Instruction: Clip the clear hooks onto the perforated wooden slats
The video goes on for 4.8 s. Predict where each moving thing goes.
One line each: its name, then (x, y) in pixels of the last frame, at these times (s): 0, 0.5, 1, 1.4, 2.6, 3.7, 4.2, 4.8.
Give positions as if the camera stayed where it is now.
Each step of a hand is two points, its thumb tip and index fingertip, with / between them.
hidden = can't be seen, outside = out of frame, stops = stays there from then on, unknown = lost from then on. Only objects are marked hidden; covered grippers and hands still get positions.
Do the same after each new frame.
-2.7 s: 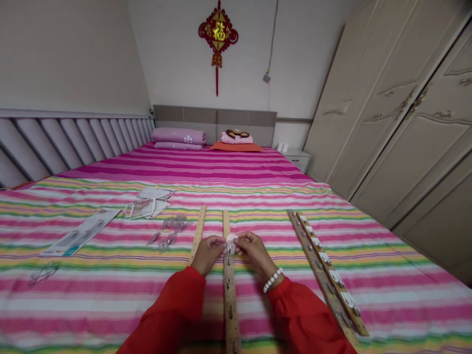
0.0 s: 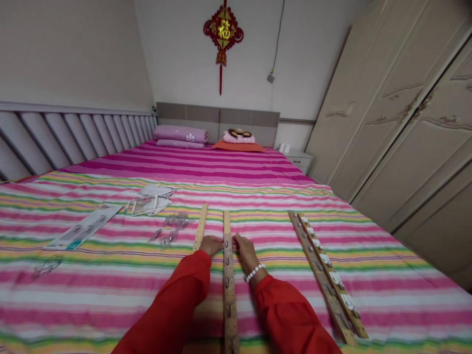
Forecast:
perforated wooden slat with clear hooks: (229, 275) (229, 282) (229, 289) (230, 286) (228, 289) stops
clear adhesive hook: (227, 243) (228, 251) (229, 255) (230, 254) stops
right hand: (235, 230)/(233, 241) (232, 246)/(235, 255) (231, 258)/(234, 256) (229, 258)/(233, 256) (223, 256)/(233, 256) (234, 264)/(239, 263) stops

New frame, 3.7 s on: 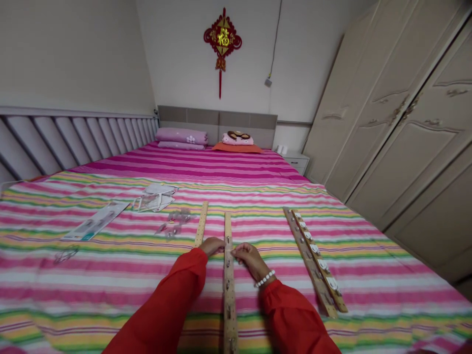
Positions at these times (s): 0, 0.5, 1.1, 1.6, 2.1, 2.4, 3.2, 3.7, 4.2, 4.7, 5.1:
left hand: (230, 244)/(226, 248) (228, 253)/(226, 247) (228, 255)/(225, 246) (227, 255)/(224, 246) (229, 255)/(226, 249) (231, 255)/(227, 250) (227, 254)/(225, 246) (231, 245)/(231, 246) unknown
right hand: (232, 252)/(237, 252) (231, 250)/(235, 253) (232, 252)/(235, 252) (229, 264)/(238, 254) (224, 265)/(236, 254) (223, 265)/(237, 254) (236, 260)/(238, 250) (235, 254)/(231, 251) stops

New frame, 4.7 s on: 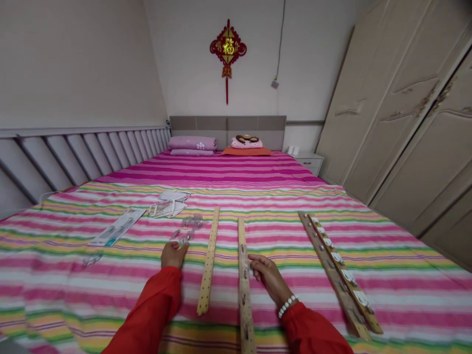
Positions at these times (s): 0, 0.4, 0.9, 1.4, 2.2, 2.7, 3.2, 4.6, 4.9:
clear adhesive hook: (184, 238) (184, 238) (177, 238) (212, 232) (244, 238) (248, 232) (244, 233) stops
left hand: (186, 242)/(179, 243) (192, 242)/(179, 238) (177, 241)/(179, 240) (215, 233)/(214, 235) (239, 240)/(237, 233) (247, 231)/(245, 230) (244, 230)/(239, 231) (240, 233)/(238, 234) (240, 234)/(237, 235)
right hand: (252, 263)/(249, 256) (252, 262)/(249, 256) (252, 262)/(250, 256) (254, 252)/(252, 251) (250, 241)/(250, 244) (252, 226)/(253, 229) (247, 232)/(246, 231) stops

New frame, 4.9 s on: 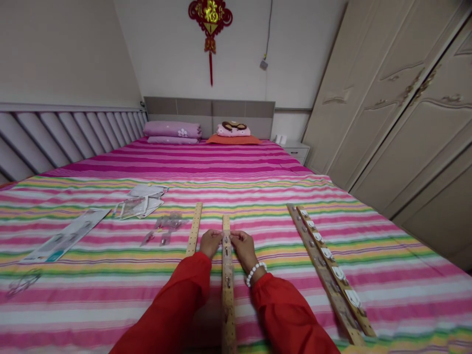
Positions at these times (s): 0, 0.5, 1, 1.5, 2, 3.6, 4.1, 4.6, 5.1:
left hand: (224, 234)/(221, 235) (222, 233)/(218, 241) (230, 249)/(226, 252) (226, 256)/(229, 256) (227, 230)/(221, 235) unknown

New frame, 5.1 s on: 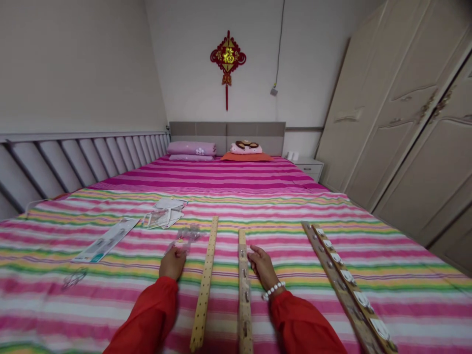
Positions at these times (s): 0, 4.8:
clear adhesive hook: (181, 246) (242, 239)
left hand: (186, 251)/(183, 255) (244, 231)/(238, 238)

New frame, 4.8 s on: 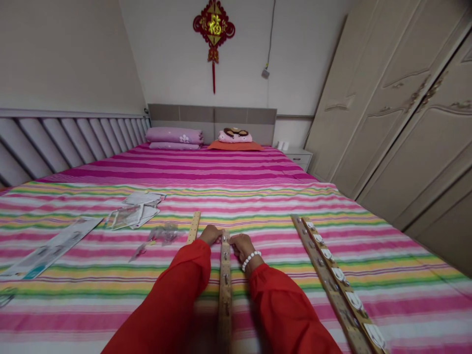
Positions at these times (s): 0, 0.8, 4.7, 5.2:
bare perforated wooden slat: (191, 238) (191, 238) (194, 260) (213, 269)
clear adhesive hook: (225, 238) (291, 227) stops
left hand: (229, 228)/(222, 236) (220, 256)/(221, 250) (187, 327)/(193, 288) (213, 335)/(215, 295)

